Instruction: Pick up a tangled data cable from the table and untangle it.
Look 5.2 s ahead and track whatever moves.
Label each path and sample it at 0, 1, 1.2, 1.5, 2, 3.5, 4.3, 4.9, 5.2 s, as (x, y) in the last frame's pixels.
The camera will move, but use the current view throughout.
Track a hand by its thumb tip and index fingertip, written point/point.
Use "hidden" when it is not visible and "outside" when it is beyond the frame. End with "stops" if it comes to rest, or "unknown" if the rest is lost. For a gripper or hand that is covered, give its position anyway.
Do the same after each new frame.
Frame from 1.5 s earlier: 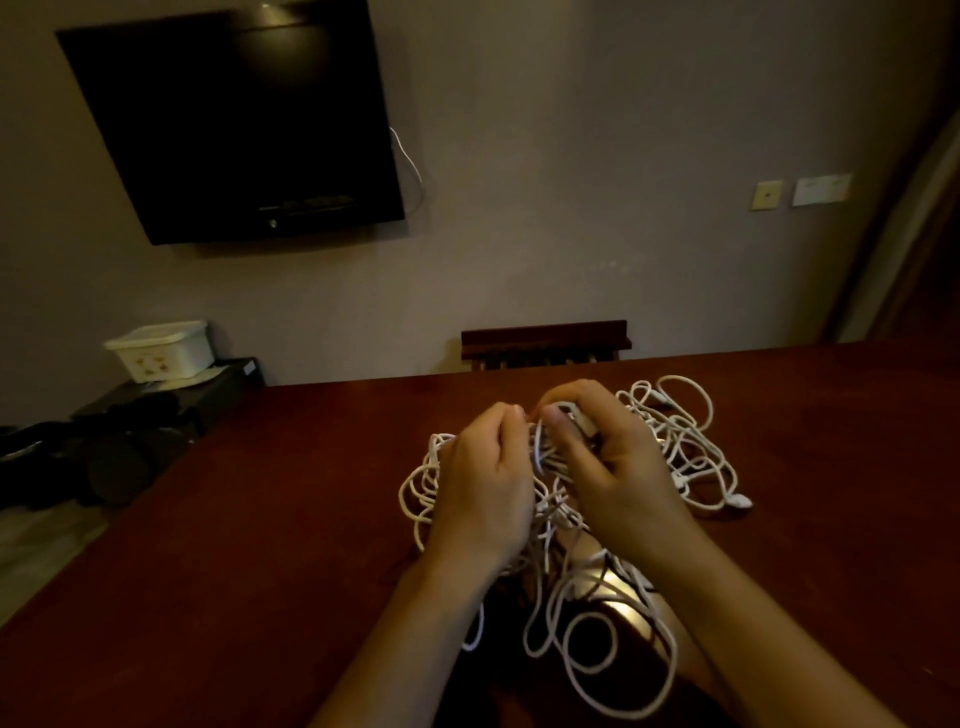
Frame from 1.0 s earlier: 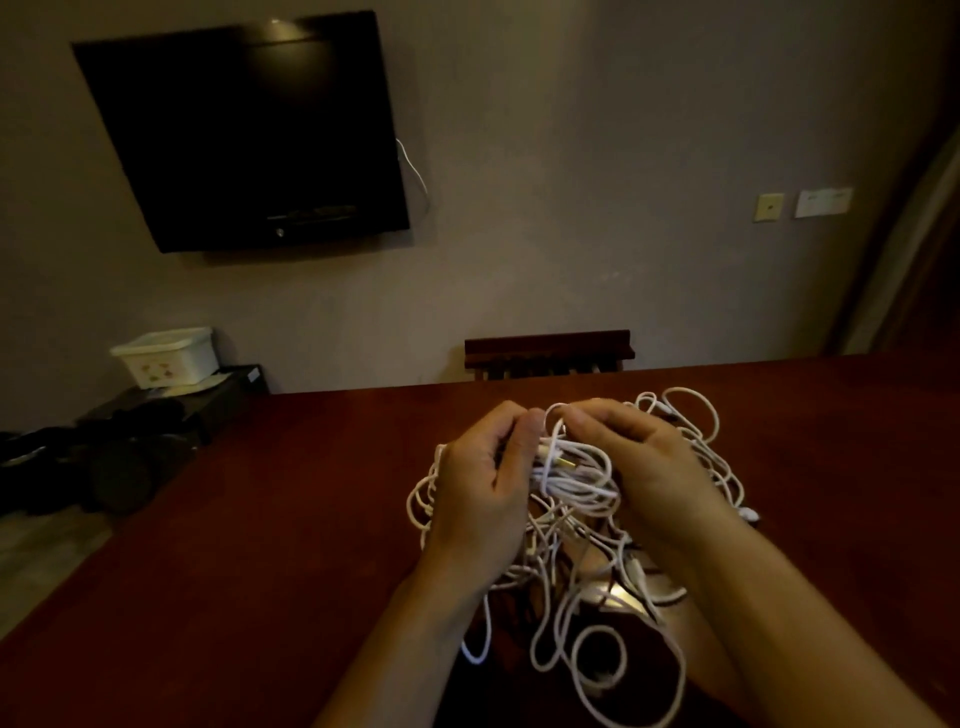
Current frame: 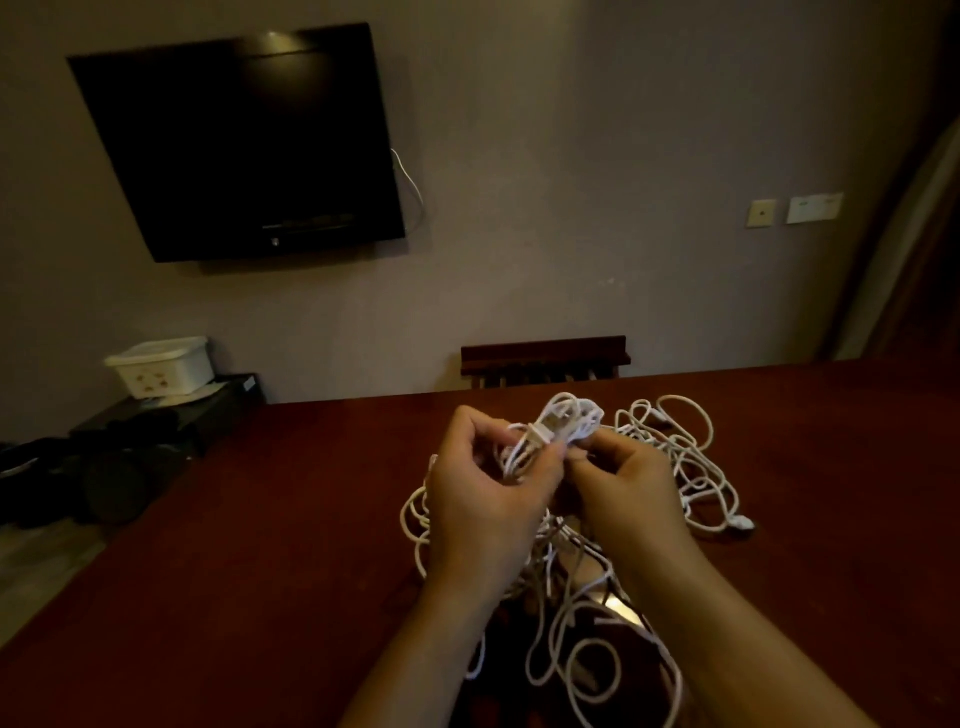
coiled white data cable: (550, 431) (538, 426) (521, 436) (510, 431) (507, 429) (520, 430) (511, 443) stops
left hand: (557, 443)/(520, 436) (548, 435)/(513, 410) (517, 434)/(527, 420) (491, 418)/(525, 413) (521, 419)/(480, 414) (516, 432)/(528, 418) (540, 440)/(539, 436) (537, 439)/(538, 425) (536, 447)/(537, 432)
right hand: (559, 451)/(539, 434) (562, 437)/(551, 422) (568, 433)/(560, 419) (538, 447)/(533, 437) (520, 476)/(511, 452) (544, 448)/(569, 376) (538, 459)/(540, 440) (546, 444)/(548, 429) (541, 448)/(543, 433)

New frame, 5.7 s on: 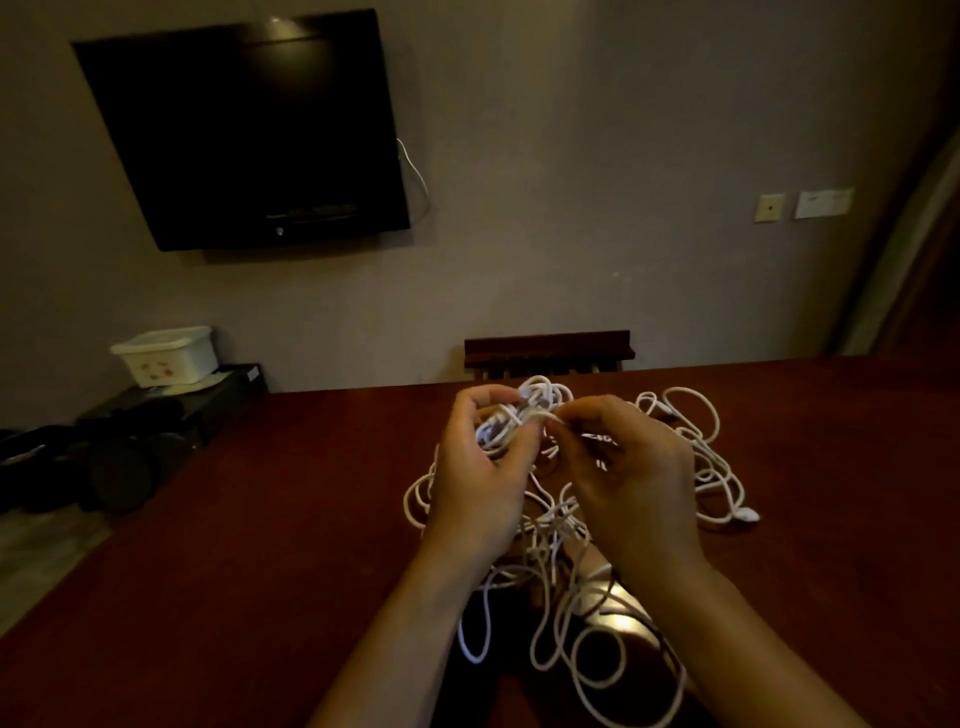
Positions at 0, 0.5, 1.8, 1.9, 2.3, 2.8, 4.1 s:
coiled white data cable: (521, 414) (517, 406) (541, 415) (539, 413) (533, 418) (520, 418) (513, 412)
left hand: (540, 420)/(519, 393) (535, 411)/(517, 382) (537, 417)/(527, 406) (539, 421)/(521, 399) (518, 408)/(522, 384) (509, 411)/(519, 413) (514, 411)/(480, 403)
right hand: (557, 430)/(556, 415) (554, 416)/(553, 390) (572, 411)/(586, 388) (563, 416)/(565, 396) (548, 430)/(554, 400) (537, 442)/(544, 427) (533, 437)/(535, 405)

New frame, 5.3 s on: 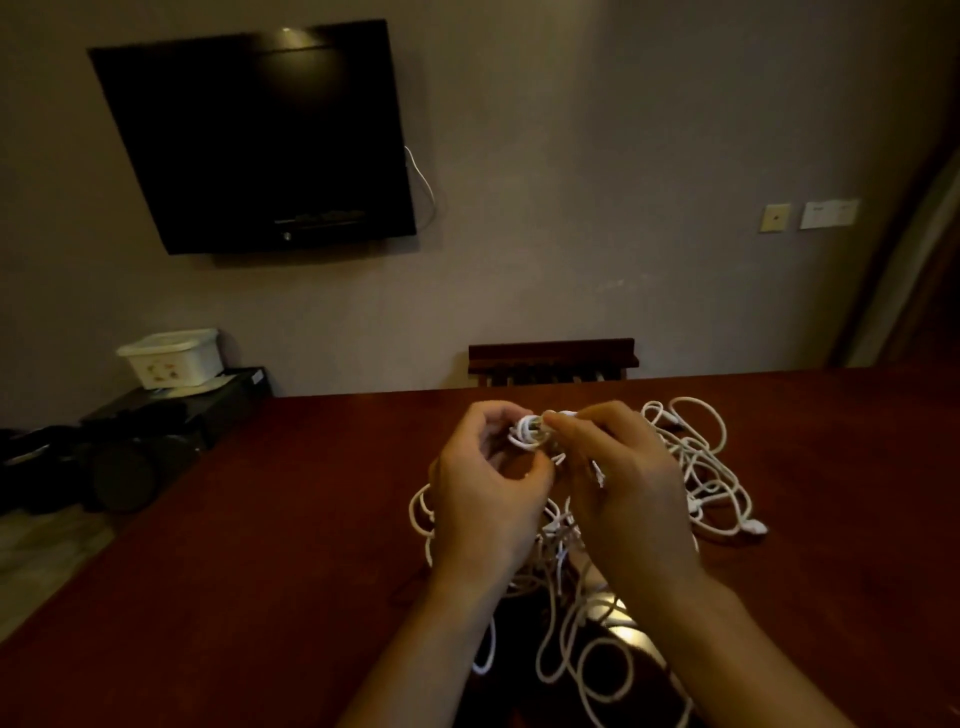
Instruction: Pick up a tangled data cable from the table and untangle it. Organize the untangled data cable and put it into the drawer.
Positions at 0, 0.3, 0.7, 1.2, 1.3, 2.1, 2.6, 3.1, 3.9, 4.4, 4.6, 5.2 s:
coiled white data cable: (533, 432) (546, 428) (538, 420) (546, 418) (551, 419) (562, 431) (554, 442) (552, 472) outside outside outside outside
left hand: (551, 454)/(539, 416) (548, 449)/(557, 413) (531, 427)/(533, 394) (532, 423)/(532, 399) (545, 431)/(526, 389) (522, 417)/(531, 392) (562, 467)/(534, 401) (563, 504)/(544, 441) outside outside outside outside
right hand: (557, 449)/(549, 414) (570, 438)/(568, 418) (557, 448)/(549, 418) (557, 452)/(550, 428) (563, 451)/(563, 429) (597, 406)/(571, 395) (598, 411)/(574, 389) (555, 486)/(551, 439) outside outside outside outside

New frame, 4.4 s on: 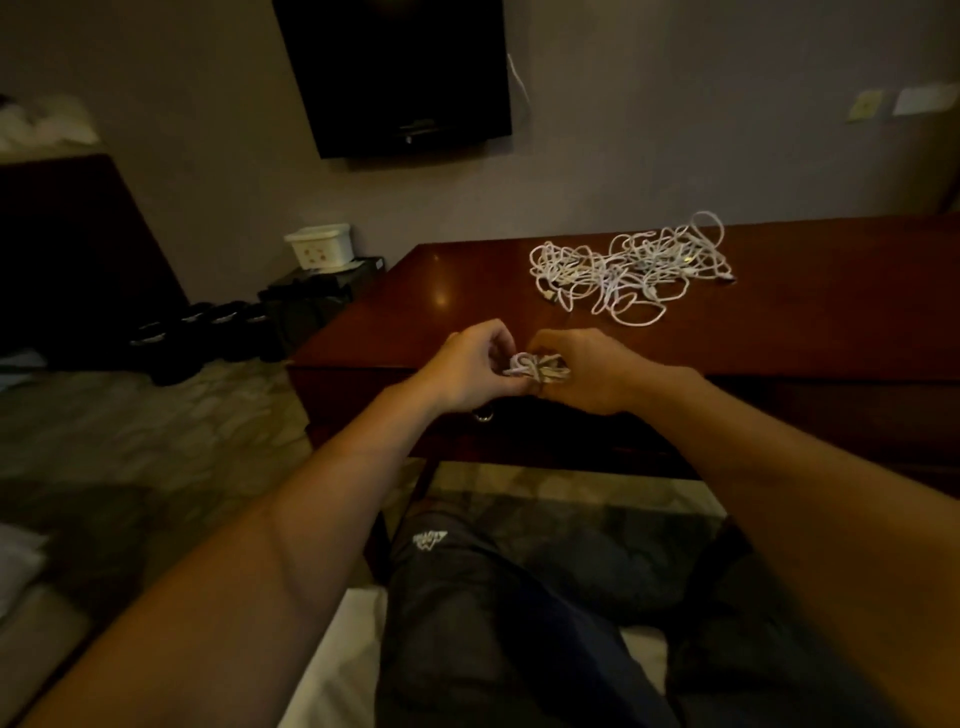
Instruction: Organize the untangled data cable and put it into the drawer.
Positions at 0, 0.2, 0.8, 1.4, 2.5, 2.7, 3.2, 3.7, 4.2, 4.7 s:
coiled white data cable: (535, 368) (531, 399) (533, 411) (537, 408) (567, 414) (579, 435) (653, 455) (665, 457) stops
dark wooden drawer with ring pull: (495, 413) (495, 413) (489, 408) (499, 407) (469, 494) stops
left hand: (534, 390)/(514, 361) (505, 426)/(497, 397) (481, 429)/(478, 397) (501, 420)/(476, 413) (538, 420)/(540, 385) (556, 436)/(554, 413) (631, 455)/(636, 439) (615, 381)/(624, 380) (589, 326)/(586, 312) (602, 317)/(596, 273)
right hand: (527, 392)/(528, 360) (535, 417)/(523, 386) (539, 424)/(527, 391) (540, 420)/(532, 388) (556, 404)/(583, 404) (565, 418)/(586, 429) (670, 434)/(670, 437) (660, 367)/(654, 373) (627, 339)/(625, 316) (617, 322)/(634, 280)

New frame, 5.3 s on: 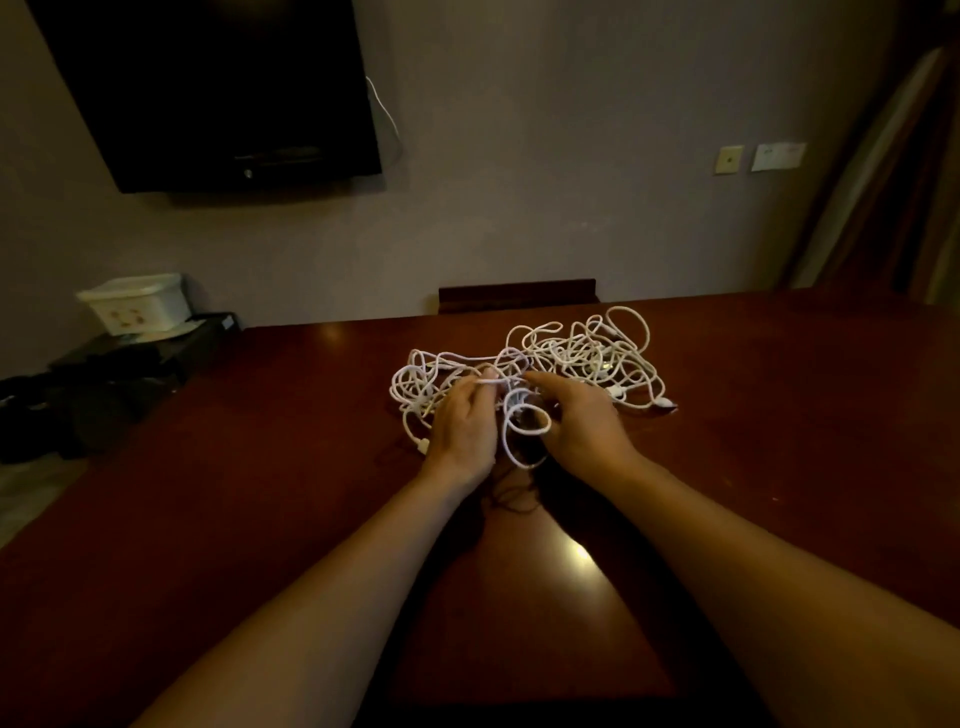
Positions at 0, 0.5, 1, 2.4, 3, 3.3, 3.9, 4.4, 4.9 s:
left hand: (492, 370)/(513, 389) (472, 405)/(493, 397) (450, 340)/(459, 367) (461, 339)/(475, 360) (433, 330)/(454, 344) (461, 338)/(471, 342) (459, 351)/(430, 318) (490, 318)/(503, 315) (507, 369)/(511, 350)
right hand: (533, 412)/(526, 367) (521, 391)/(527, 370) (534, 368)/(511, 367) (532, 356)/(513, 347) (539, 409)/(508, 375) (504, 383)/(479, 343) (527, 360)/(521, 342) (503, 367)/(503, 345) (521, 357)/(521, 331)

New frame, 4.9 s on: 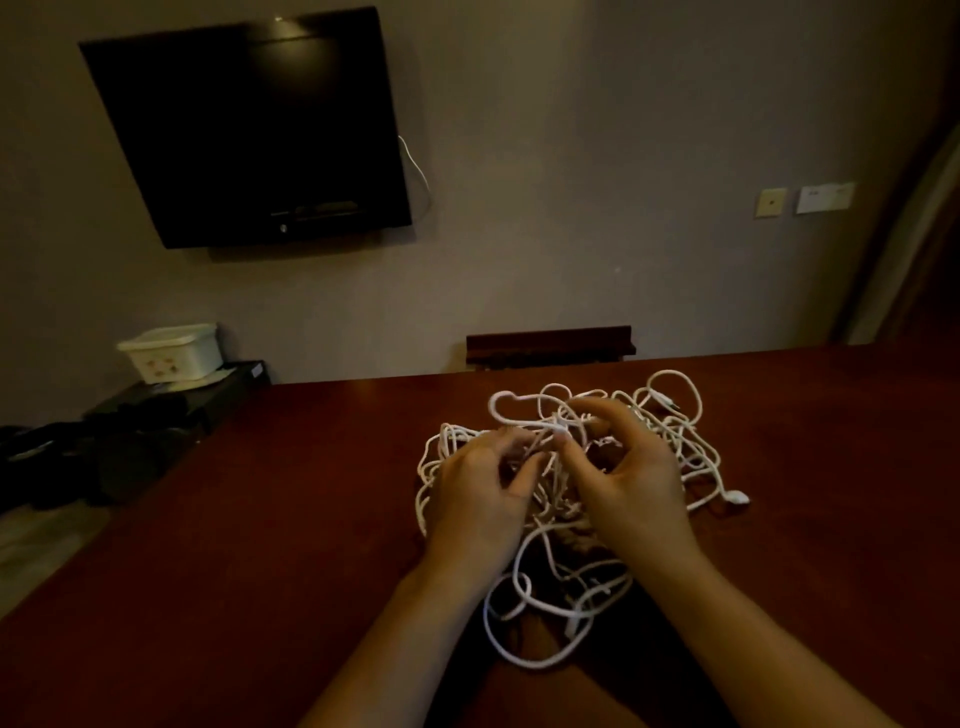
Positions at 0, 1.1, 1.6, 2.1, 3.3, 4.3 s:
left hand: (544, 452)/(548, 428) (447, 443)/(448, 369) (603, 468)/(533, 388) (456, 409)/(413, 390) (480, 412)/(489, 431) (525, 471)/(509, 424)
right hand: (562, 440)/(561, 407) (615, 421)/(598, 408) (611, 413)/(584, 418) (648, 393)/(628, 410) (656, 394)/(633, 396) (655, 383)/(624, 391)

